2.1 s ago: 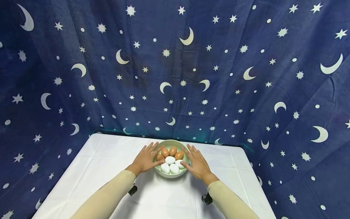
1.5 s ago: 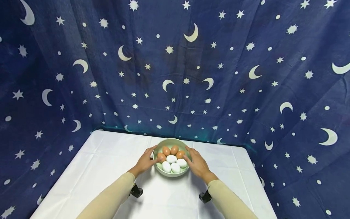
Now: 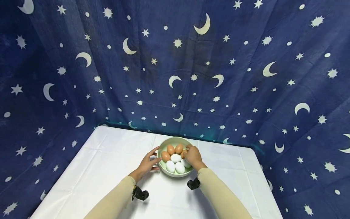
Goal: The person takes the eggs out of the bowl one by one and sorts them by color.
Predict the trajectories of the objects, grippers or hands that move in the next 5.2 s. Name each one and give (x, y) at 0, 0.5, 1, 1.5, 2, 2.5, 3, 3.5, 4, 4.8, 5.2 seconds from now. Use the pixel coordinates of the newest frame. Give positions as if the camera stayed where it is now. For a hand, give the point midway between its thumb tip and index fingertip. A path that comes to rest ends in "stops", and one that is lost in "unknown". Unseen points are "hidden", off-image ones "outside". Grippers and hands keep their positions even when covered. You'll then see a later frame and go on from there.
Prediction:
brown egg: (184, 154) (184, 154) (184, 154) (184, 153) (182, 154) (182, 152) (185, 147) (198, 145) (206, 153) (204, 159) (203, 159)
right hand: (187, 151) (185, 152) (185, 152) (184, 153) (184, 154) (183, 152) (187, 148) (200, 145) (208, 153) (205, 160) (205, 160)

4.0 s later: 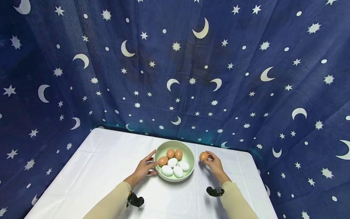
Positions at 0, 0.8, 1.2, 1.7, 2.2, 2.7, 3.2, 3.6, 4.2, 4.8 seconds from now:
brown egg: (204, 157) (201, 163) stops
right hand: (205, 157) (203, 164) (203, 164) (204, 162) (197, 146) (187, 146) (183, 150) (180, 154) (180, 154) (181, 151)

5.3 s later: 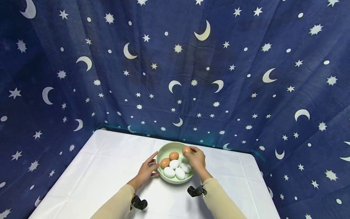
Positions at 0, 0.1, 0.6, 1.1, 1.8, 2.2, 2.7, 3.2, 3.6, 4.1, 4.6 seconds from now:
brown egg: (186, 150) (189, 150) (202, 152) (213, 159) (211, 166) stops
right hand: (188, 151) (190, 151) (204, 152) (215, 159) (214, 165) (214, 165) (214, 165) (215, 164) (209, 151) (183, 148) (176, 152)

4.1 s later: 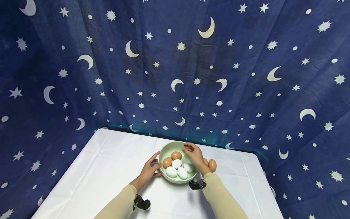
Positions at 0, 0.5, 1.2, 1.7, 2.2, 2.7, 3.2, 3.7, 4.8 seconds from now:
brown egg: (176, 156) (176, 156) (176, 155) (176, 156) (176, 156) (177, 155) (177, 153) (182, 150) (213, 156)
right hand: (185, 147) (179, 152) (177, 154) (177, 155) (177, 155) (177, 154) (178, 151) (182, 149) (215, 155)

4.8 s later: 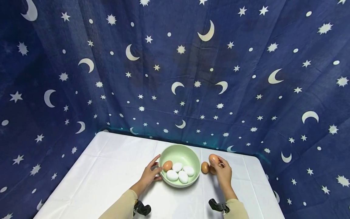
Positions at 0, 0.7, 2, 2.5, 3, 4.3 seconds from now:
brown egg: (214, 159) (224, 169) stops
right hand: (216, 158) (228, 168) (226, 168) (226, 169) (224, 160) (168, 165)

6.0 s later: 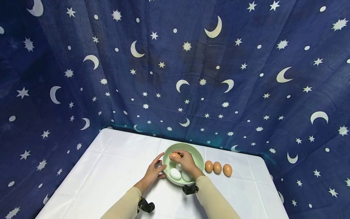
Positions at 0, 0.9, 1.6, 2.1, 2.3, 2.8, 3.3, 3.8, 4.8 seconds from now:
brown egg: (174, 156) (196, 150) (213, 153) (236, 159) (238, 162) (239, 168) (236, 172) stops
right hand: (172, 156) (197, 145) (215, 151) (238, 158) (241, 161) (242, 169) (240, 172) (240, 172) (235, 158)

